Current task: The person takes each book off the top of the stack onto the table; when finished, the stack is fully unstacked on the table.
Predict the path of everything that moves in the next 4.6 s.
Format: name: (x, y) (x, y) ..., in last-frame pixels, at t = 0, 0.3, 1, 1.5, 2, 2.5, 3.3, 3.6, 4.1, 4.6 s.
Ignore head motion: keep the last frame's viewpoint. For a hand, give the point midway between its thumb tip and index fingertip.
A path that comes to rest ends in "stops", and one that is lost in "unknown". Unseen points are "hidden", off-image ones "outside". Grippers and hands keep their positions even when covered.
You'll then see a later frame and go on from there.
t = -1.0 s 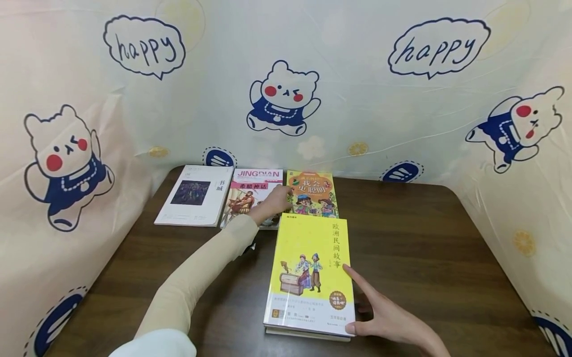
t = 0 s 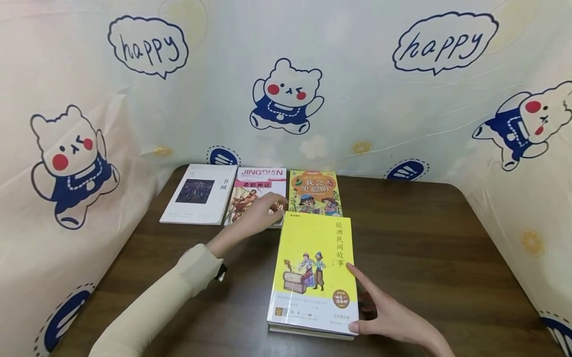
yellow folk tales book: (315, 270) (315, 270) (316, 269) (319, 269) (325, 270) (327, 269) (334, 274) (338, 274) (344, 274) (355, 269)
left hand: (278, 208) (270, 235) (266, 288) (270, 292) (274, 291) stops
right hand: (340, 293) (340, 292) (340, 288) (339, 280) (346, 283) (343, 278) (356, 278) (361, 278) (368, 278) (377, 271)

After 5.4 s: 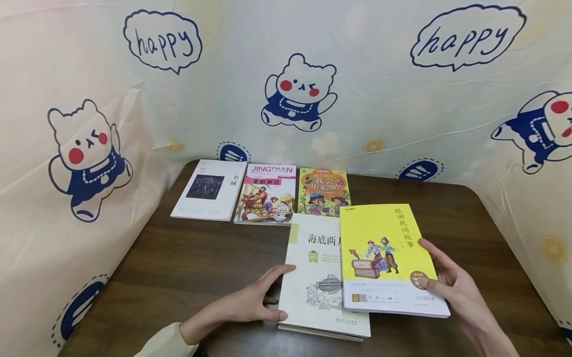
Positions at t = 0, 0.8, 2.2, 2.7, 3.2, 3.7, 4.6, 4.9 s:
yellow folk tales book: (387, 256) (400, 238) (408, 203) (403, 201) (397, 198) (393, 198) (388, 198) (387, 198)
right hand: (410, 258) (424, 240) (430, 202) (422, 199) (414, 196) (406, 196) (402, 198) (401, 200)

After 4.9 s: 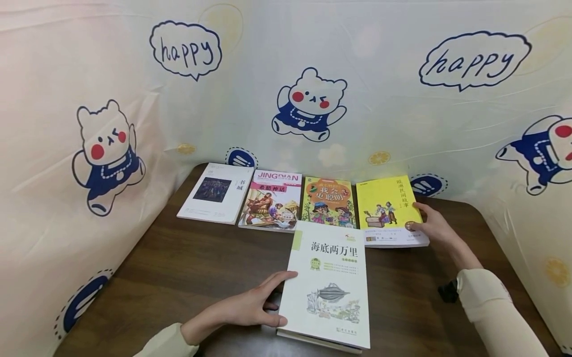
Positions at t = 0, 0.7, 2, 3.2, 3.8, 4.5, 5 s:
right hand: (405, 214) (401, 222) (415, 221) (375, 244) (341, 285) (342, 291) (349, 291)

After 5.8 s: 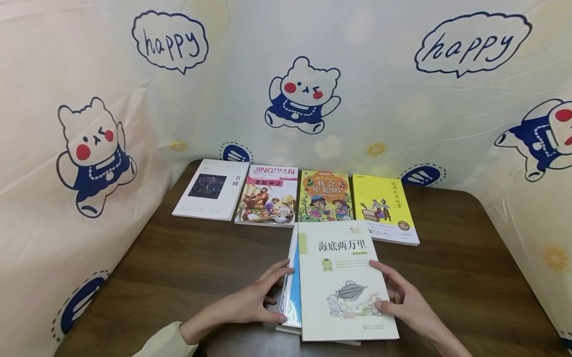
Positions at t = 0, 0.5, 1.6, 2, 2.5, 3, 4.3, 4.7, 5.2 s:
white book with submarine drawing: (344, 277) (351, 274) (403, 248) (419, 239) (436, 229) (448, 220) (450, 203) (449, 205) (448, 216)
right hand: (363, 283) (374, 277) (430, 253) (448, 244) (466, 233) (477, 221) (469, 199) (469, 204) (471, 226)

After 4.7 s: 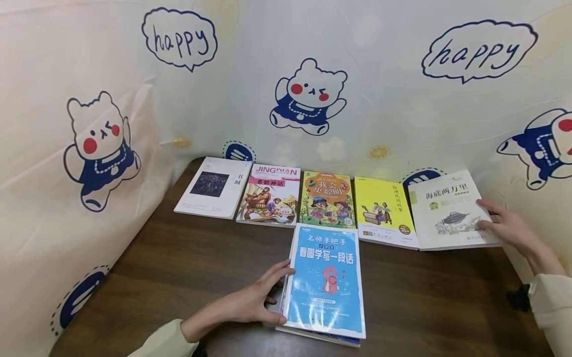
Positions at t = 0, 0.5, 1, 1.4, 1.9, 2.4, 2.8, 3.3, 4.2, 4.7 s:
white book with submarine drawing: (451, 210) (451, 221) stops
light blue writing workbook: (324, 278) (324, 278) (324, 278) (324, 278) (324, 278) (324, 278) (324, 278) (325, 277) (331, 280) (339, 284)
right hand: (470, 210) (471, 232) (473, 224) (461, 213) (439, 221) (393, 244) (350, 270) (342, 280) (348, 281) (350, 287)

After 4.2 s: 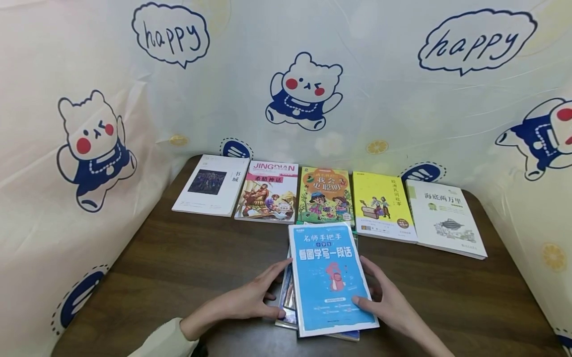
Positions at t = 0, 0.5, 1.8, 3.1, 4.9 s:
light blue writing workbook: (330, 276) (337, 279) (373, 274) (424, 266) hidden
right hand: (347, 276) (349, 282) (390, 272) (444, 267) unknown

